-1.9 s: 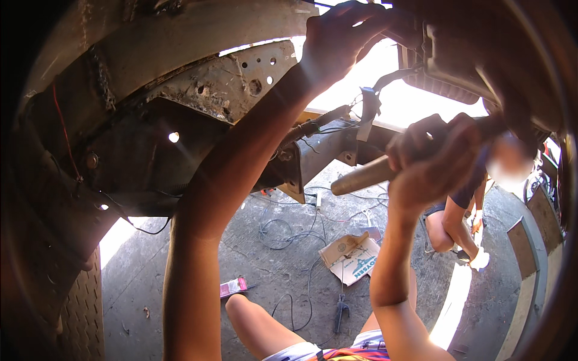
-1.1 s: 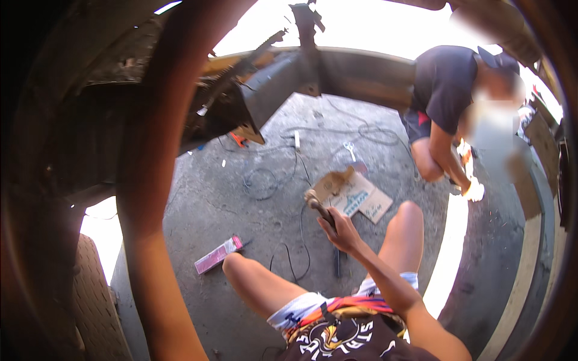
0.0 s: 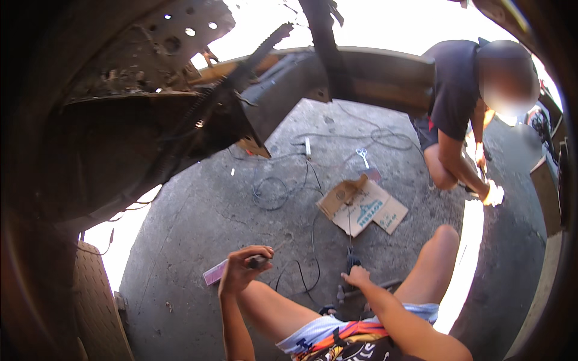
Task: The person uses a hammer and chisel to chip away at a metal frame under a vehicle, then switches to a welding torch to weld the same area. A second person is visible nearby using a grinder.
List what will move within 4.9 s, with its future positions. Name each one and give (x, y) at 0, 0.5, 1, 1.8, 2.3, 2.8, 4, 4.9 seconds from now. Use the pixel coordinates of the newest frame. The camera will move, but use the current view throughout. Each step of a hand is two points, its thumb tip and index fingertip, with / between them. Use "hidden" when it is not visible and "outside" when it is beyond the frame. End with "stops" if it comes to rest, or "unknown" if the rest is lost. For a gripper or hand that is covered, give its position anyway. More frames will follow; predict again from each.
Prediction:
hammer: (366, 290) (354, 300) stops
metal chisel with dark handle: (256, 262) (307, 266) (314, 285) stops
black welding electrode holder with rod: (351, 263) (350, 238) (389, 201) (338, 39) (305, 9) outside (290, 0) outside
left hand: (270, 267)/(268, 257) (301, 271)/(304, 259) (260, 314)/(276, 279) unknown
right hand: (342, 275)/(355, 271) (345, 247)/(353, 241) (377, 221)/(389, 199) (321, 76)/(342, 42) (279, 53)/(306, 21) (263, 47)/(294, 15) (277, 45)/(288, 23) (290, 26)/(292, 19)

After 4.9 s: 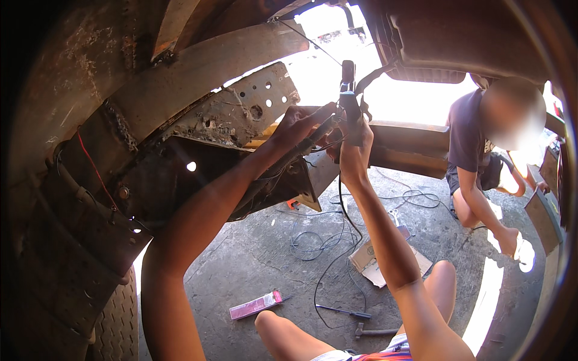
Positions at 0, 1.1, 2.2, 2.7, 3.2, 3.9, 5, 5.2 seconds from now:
black welding electrode holder with rod: (348, 93) (349, 98) (335, 89) (342, 89) (344, 89) (345, 87) (347, 90) (356, 92)
left hand: (328, 106)/(334, 121) (329, 106)/(339, 117) (310, 101)/(329, 110) (325, 108)/(336, 119) (334, 130)/(340, 106) (339, 125)/(342, 99) stops
right hand: (343, 111)/(342, 101) (351, 113)/(336, 106) (310, 126)/(330, 104) (318, 125)/(336, 103) (320, 125)/(337, 101) (329, 122)/(343, 96) (342, 132)/(348, 102) (338, 130)/(347, 99)

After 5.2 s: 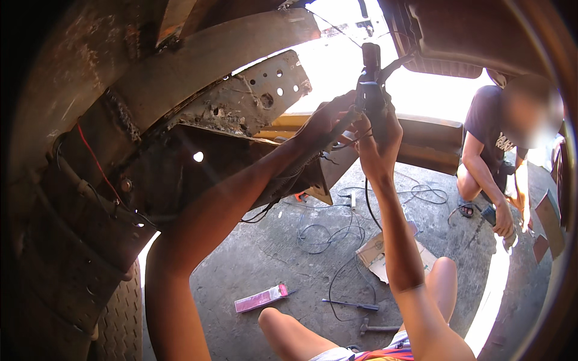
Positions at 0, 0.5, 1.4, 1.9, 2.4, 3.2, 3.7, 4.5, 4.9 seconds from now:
black welding electrode holder with rod: (371, 79) (371, 76) (360, 74) (359, 74) (364, 80) (357, 75) stops
left hand: (355, 110)/(352, 85) (351, 109)/(349, 85) (353, 107)/(344, 80) (347, 100)/(347, 83) (348, 91)/(355, 99) (341, 77)/(351, 100) (343, 77)/(350, 101) (336, 89)/(341, 85) (329, 84)/(337, 85)
right hand: (353, 118)/(363, 86) (347, 111)/(361, 82) (339, 112)/(350, 94) (340, 108)/(348, 97) (371, 94)/(353, 97) (346, 106)/(347, 98) (345, 105)/(345, 96) (333, 114)/(350, 92) (333, 112)/(347, 92)

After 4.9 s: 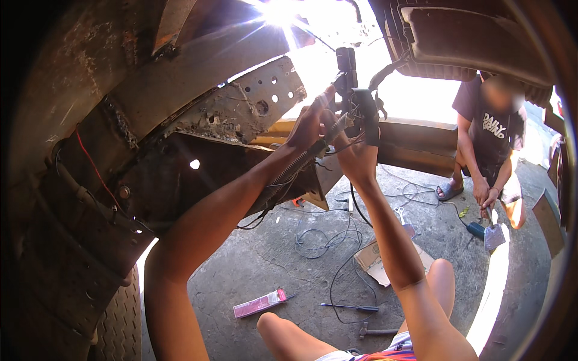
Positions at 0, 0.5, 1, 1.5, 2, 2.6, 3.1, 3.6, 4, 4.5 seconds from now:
left hand: (324, 90)/(332, 92) (327, 89)/(337, 93) (336, 85)/(346, 92) (331, 82)/(346, 113) (328, 79)/(344, 112) (326, 78)/(345, 103) (323, 77)/(344, 103) (321, 78)/(337, 114) (339, 93)/(345, 100) (339, 92)/(343, 114)

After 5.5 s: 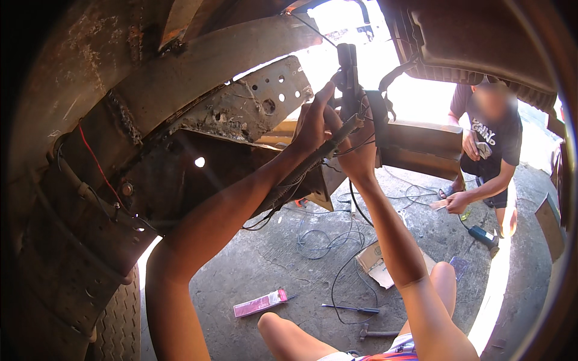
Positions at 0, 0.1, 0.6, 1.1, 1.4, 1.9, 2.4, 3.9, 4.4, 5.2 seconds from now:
black welding electrode holder with rod: (350, 81) (349, 82) (348, 82) (348, 81) (346, 81) (346, 80) (360, 82) (347, 80) (348, 80) (363, 80)
left hand: (331, 95)/(340, 111) (326, 88)/(340, 124) (325, 87)/(338, 119) (340, 117)/(330, 88) (316, 83)/(343, 91) (316, 85)/(342, 91) (350, 112)/(345, 89) (321, 88)/(336, 85) (341, 95)/(348, 89) (350, 115)/(350, 99)
right hand: (325, 117)/(343, 91) (325, 118)/(343, 92) (323, 116)/(338, 103) (323, 117)/(342, 93) (319, 117)/(336, 100) (322, 118)/(338, 93) (338, 118)/(348, 106) (323, 116)/(338, 91) (328, 118)/(343, 99) (346, 122)/(349, 100)

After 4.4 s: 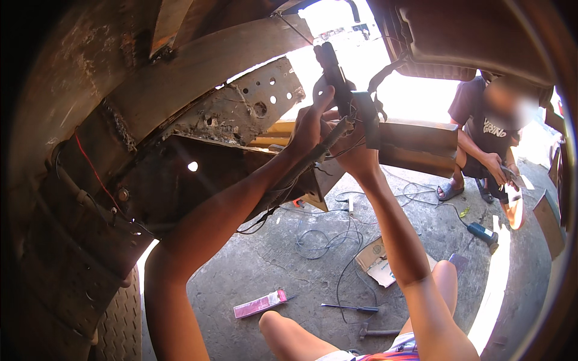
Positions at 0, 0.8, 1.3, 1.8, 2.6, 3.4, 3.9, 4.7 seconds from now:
black welding electrode holder with rod: (338, 79) (354, 79) (345, 81) (341, 79) (355, 87) (342, 84) stops
left hand: (331, 95)/(339, 88) (341, 114)/(341, 98) (337, 117)/(329, 94) (338, 123)/(324, 86) (350, 116)/(337, 91) (323, 105)/(338, 86) (315, 102)/(335, 84) (314, 99)/(320, 81)
right hand: (319, 118)/(334, 98) (338, 121)/(340, 99) (327, 116)/(334, 99) (320, 116)/(332, 96) (340, 121)/(345, 100) (320, 120)/(333, 102) stops

